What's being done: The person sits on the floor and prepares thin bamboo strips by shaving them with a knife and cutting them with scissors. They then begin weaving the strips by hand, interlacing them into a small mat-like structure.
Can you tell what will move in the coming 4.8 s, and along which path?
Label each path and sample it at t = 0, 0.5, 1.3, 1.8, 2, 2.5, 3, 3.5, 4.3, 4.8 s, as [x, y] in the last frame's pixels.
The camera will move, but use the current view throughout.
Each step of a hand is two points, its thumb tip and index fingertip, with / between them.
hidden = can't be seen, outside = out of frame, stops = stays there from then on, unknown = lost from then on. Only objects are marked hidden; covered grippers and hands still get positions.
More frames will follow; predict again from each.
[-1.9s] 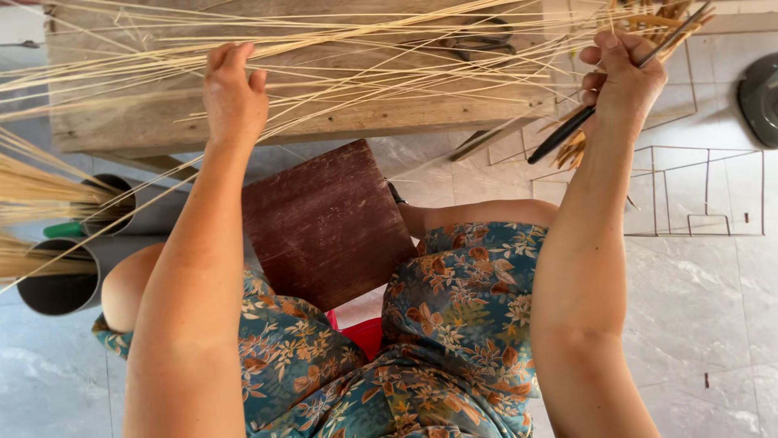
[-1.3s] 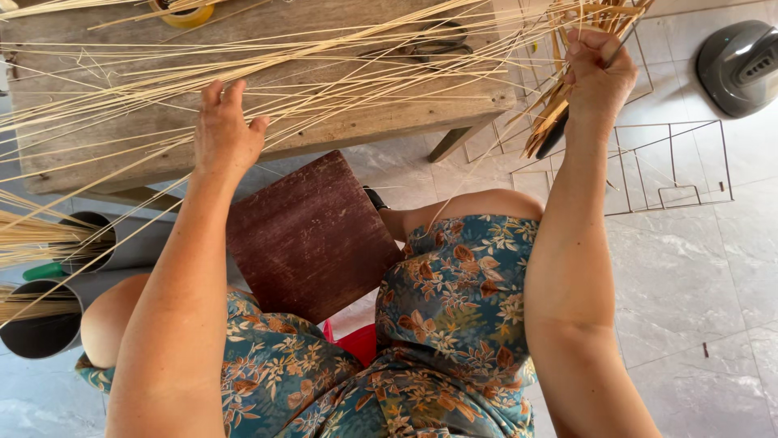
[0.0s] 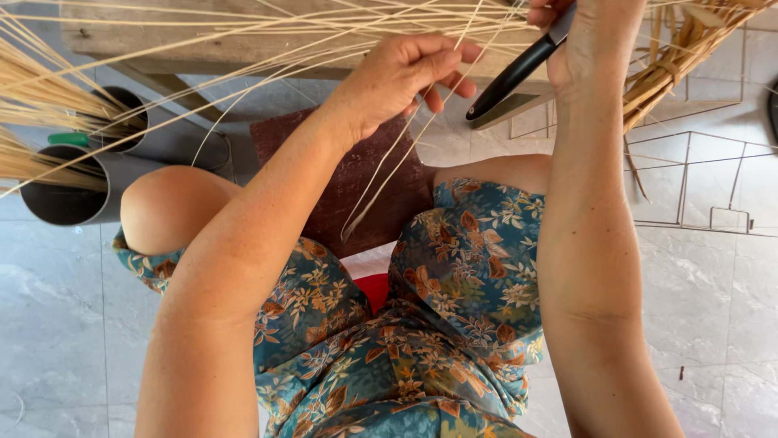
knife with black and red handle: [551, 68] [526, 24] outside outside outside outside outside stops
thin bamboo strip: [459, 55] [455, 59] outside outside outside outside outside outside outside outside
left hand: [454, 59]/[473, 55] [473, 27]/[483, 41] [412, 9]/[420, 35] outside outside outside outside outside outside outside

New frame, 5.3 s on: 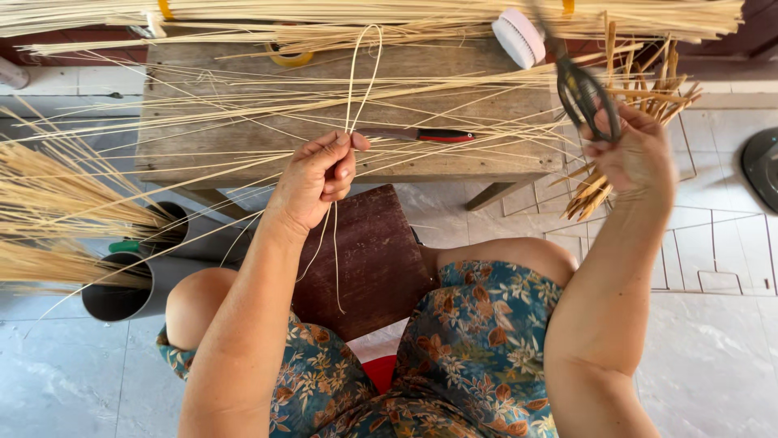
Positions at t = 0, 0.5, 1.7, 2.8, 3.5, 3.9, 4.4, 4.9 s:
large dark metal scissors: [571, 75] [400, 120] [426, 100] [433, 107] [348, 145] [349, 130] [356, 105] [392, 97]
thin bamboo strip: [349, 131] [325, 116] [369, 128] [317, 137] [229, 86] [251, 92] [287, 92] [378, 121]
left hand: [343, 136]/[363, 146] [323, 119]/[344, 127] [366, 134]/[383, 147] [310, 114]/[318, 116] [208, 92]/[208, 82] [237, 92]/[240, 83] [279, 92]/[283, 89] [419, 97]/[426, 93]
right hand: [597, 117]/[589, 103] [450, 151]/[416, 117] [415, 122]/[425, 88] [520, 41]/[509, 54] [358, 170]/[372, 134] [357, 146]/[373, 118] [383, 115]/[395, 88] [483, 56]/[503, 29]

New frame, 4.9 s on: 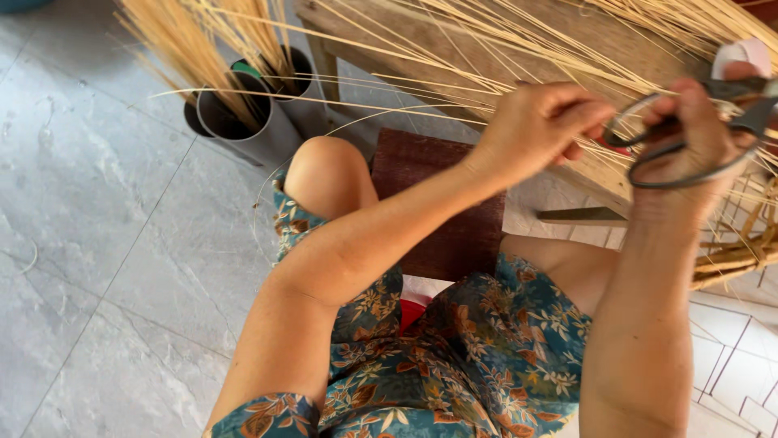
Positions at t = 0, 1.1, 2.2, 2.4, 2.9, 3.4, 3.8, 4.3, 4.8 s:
large dark metal scissors: [717, 116] [698, 139] [694, 144] [696, 146] outside [701, 232] [675, 259] [682, 199] [693, 196]
thin bamboo strip: [535, 103] [44, 101] [173, 101] hidden hidden hidden hidden hidden hidden
left hand: [601, 103]/[605, 102] outside [199, 102]/[200, 98] [218, 121]/[200, 109] [172, 107]/[163, 92] [535, 84]/[548, 81] [503, 160]/[507, 149] [496, 161]/[499, 149] [481, 177]/[485, 159]
right hand: [688, 94]/[728, 76] [741, 110]/[728, 118] [753, 115]/[726, 118] [754, 117]/[726, 119] outside [662, 237]/[682, 230] [648, 279]/[653, 257] [647, 219]/[682, 202] [608, 151]/[607, 145]

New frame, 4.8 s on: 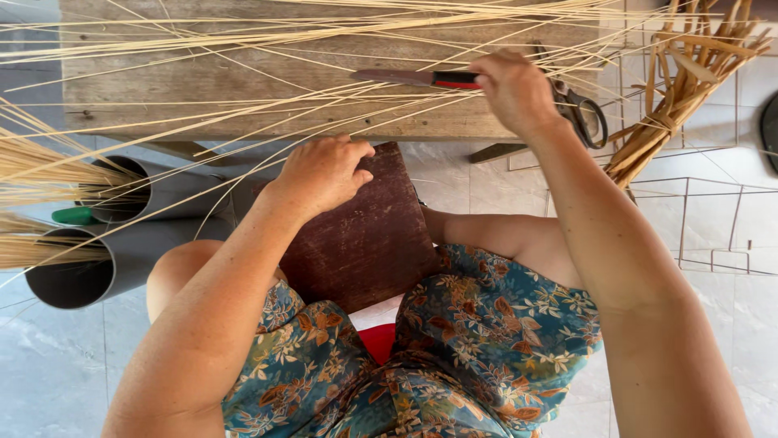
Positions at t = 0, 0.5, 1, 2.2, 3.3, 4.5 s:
knife with black and red handle: [428, 78] [428, 78] [481, 62] outside [350, 119] [454, 93]
thin bamboo strip: hidden hidden hidden hidden [299, 33] [219, 197]
left hand: [370, 177]/[368, 155] [362, 177]/[360, 154] [366, 176]/[363, 153] [377, 171]/[371, 147] [205, 40]/[225, 23] [224, 101]/[246, 97]
right hand: [484, 78]/[481, 71] [453, 89]/[455, 78] [501, 76]/[504, 66] outside [386, 56]/[392, 56] [458, 87]/[458, 59]

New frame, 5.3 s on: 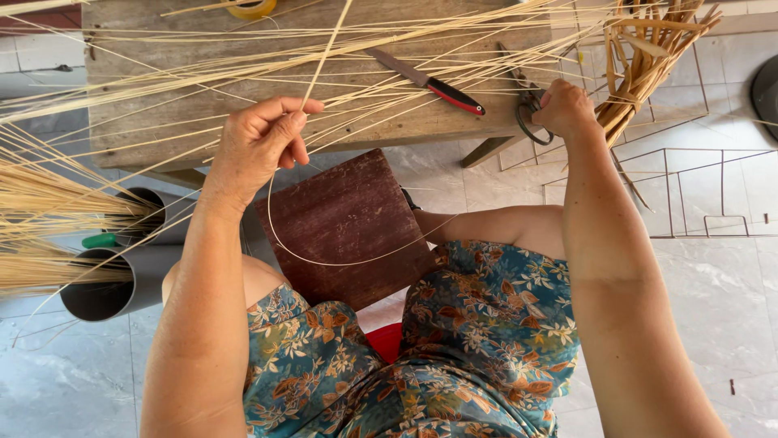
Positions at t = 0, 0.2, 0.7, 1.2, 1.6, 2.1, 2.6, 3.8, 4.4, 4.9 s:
knife with black and red handle: [425, 82] [425, 82] [425, 82] [425, 82] [425, 82] [425, 82] [425, 82] [448, 72] outside [502, 36]
large dark metal scissors: [528, 97] [546, 98] [608, 115] [523, 84] [594, 164] [607, 184] [553, 112] stops
thin bamboo strip: [272, 180] [274, 183] [271, 185] [280, 187] [368, 194] [367, 190] [267, 122] [236, 64] [183, 73] [149, 79]
left hand: [305, 113]/[320, 112] [309, 117]/[324, 116] [314, 117]/[330, 117] [335, 139]/[350, 138] [407, 184]/[420, 182] [398, 173]/[409, 173] [219, 56]/[231, 49] outside/[14, 92] [84, 68]/[100, 70] [76, 72]/[89, 68]
right hand: [532, 120]/[543, 102] [554, 118]/[558, 91] [582, 118]/[599, 96] [504, 118]/[504, 81] [578, 192]/[574, 165] [589, 202]/[586, 183] [554, 131]/[559, 98] [503, 98]/[504, 91] [681, 13]/outside [462, 70]/[457, 37]

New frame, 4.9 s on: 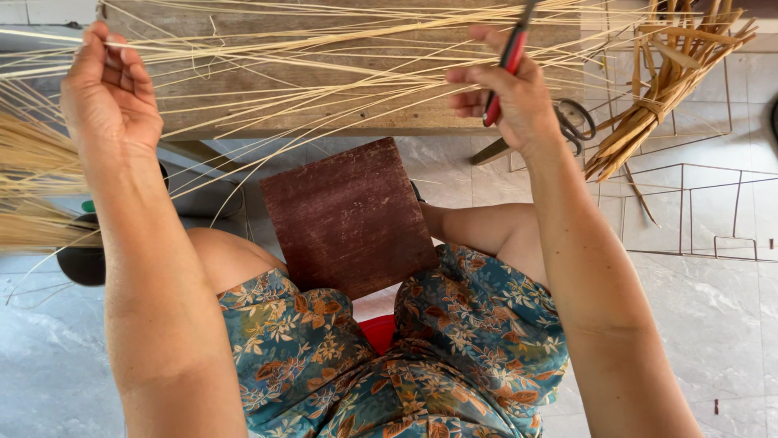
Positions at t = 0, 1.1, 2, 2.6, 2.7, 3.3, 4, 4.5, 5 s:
knife with black and red handle: [514, 51] outside outside [496, 13] [481, 16] [519, 21] [499, 39] [684, 61] [601, 53]
thin bamboo strip: [158, 47] [279, 45] hidden hidden hidden hidden hidden hidden hidden
thin bamboo strip: hidden hidden hidden outside outside [272, 66] [402, 29] [452, 22] [395, 42]
left hand: [83, 34]/[97, 31] [291, 33]/[291, 36] outside outside outside [229, 81]/[233, 71] [340, 66]/[336, 21] [326, 36]/[321, 33] [288, 50]/[289, 51]
right hand: [476, 70]/[474, 36] [491, 33]/[483, 50] [507, 28]/[504, 19] outside [450, 7]/[436, 7] outside/[468, 2] [441, 5]/[426, 13] outside/[632, 3] [553, 39]/[540, 47]

